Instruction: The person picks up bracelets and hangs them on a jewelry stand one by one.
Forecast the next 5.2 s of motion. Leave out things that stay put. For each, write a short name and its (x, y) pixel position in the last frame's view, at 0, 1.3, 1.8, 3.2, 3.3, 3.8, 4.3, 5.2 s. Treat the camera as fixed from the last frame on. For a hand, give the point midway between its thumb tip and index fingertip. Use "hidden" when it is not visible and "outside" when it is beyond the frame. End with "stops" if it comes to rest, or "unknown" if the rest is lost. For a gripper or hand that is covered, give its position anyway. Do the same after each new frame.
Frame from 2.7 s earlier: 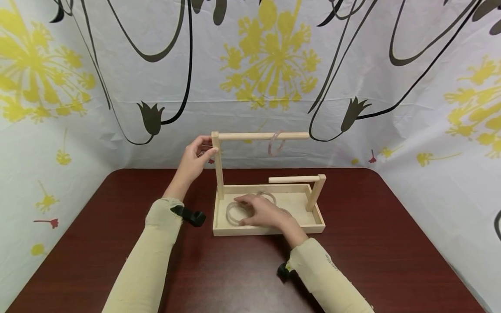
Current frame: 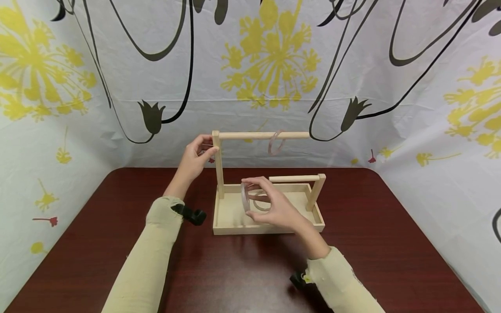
translucent pale lilac bangle: (245, 197) (260, 182) (268, 175) (298, 147) (299, 145) (305, 140) (304, 138) (298, 140)
right hand: (248, 197) (264, 183) (272, 177) (303, 146) (306, 145) (310, 138) (307, 135) (304, 138)

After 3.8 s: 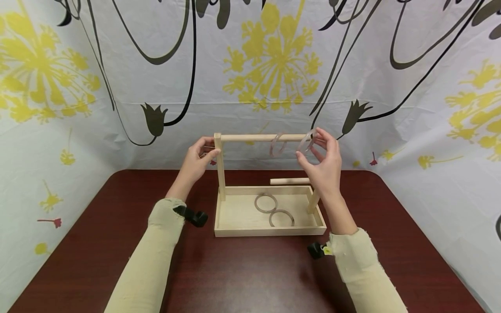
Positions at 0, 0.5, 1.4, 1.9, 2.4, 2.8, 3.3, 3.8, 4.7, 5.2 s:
translucent pale lilac bangle: (306, 142) (306, 140) (299, 142) (295, 144) stops
right hand: (312, 141) (308, 138) (305, 140) (305, 142) (304, 142) (304, 143) (305, 142) (312, 144) (323, 151) (327, 157)

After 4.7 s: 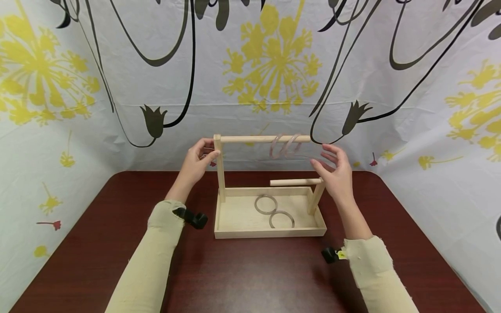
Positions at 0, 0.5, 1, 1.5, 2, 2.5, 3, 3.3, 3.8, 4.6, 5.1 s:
right hand: (323, 152) (327, 158) (327, 163) (326, 167) (325, 174) (323, 179) (322, 182) stops

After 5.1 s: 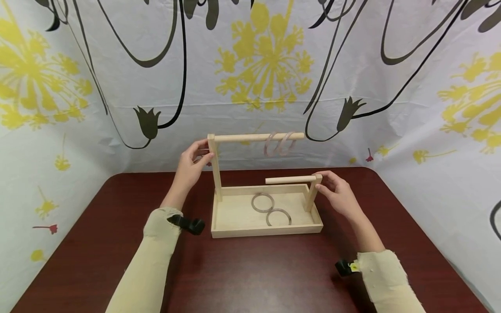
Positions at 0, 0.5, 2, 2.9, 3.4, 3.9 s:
left hand: (218, 146) (216, 147) (222, 161) (232, 169) (236, 174) (241, 180)

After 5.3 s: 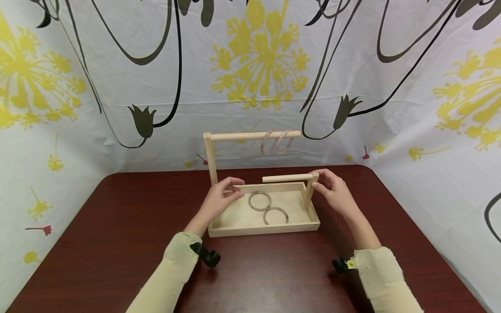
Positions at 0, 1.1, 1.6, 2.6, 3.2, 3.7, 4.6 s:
translucent grayish pink bangle: (260, 201) (260, 201) (260, 201) (260, 201) (259, 200) (256, 198) (252, 189)
left hand: (248, 188) (257, 195) (260, 198) (262, 200) (262, 200) (259, 198) (253, 190)

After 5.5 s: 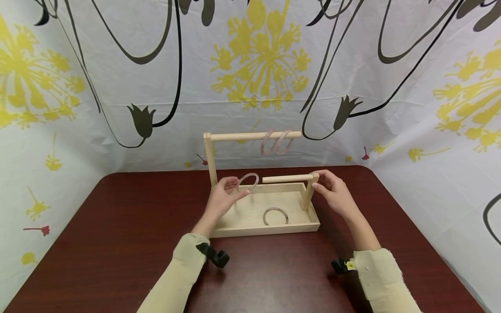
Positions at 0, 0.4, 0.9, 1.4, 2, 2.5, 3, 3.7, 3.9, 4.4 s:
translucent grayish pink bangle: (247, 183) (247, 179) (250, 178) (254, 178) (260, 178) (265, 179) (268, 180) (272, 181) (273, 182) (276, 182)
left hand: (247, 184) (247, 181) (250, 180) (254, 179) (260, 180) (264, 181) (267, 181) (271, 182) stops

